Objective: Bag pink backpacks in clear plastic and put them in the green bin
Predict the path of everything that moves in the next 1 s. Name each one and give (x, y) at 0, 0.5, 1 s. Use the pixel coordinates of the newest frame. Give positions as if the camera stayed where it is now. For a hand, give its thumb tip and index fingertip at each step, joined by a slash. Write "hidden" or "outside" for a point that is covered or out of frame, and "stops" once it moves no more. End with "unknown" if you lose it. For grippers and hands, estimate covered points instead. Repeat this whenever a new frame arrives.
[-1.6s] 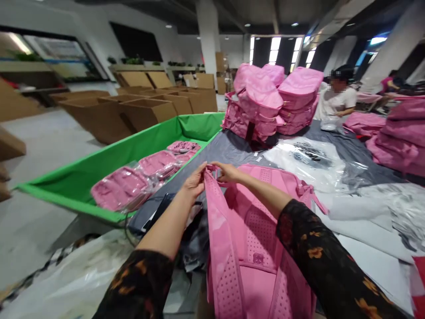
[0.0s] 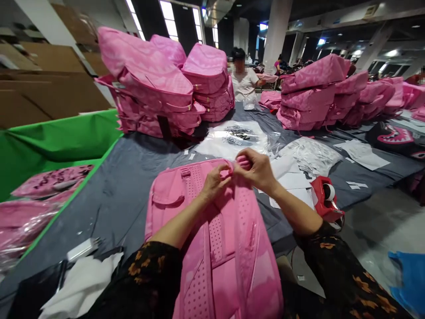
pink backpack: (212, 241) (218, 255) (207, 249)
left hand: (234, 175)/(229, 168) (247, 165)/(250, 162) (235, 210)/(240, 208)
right hand: (231, 165)/(235, 165) (232, 169)/(244, 162) (230, 155)/(235, 149)

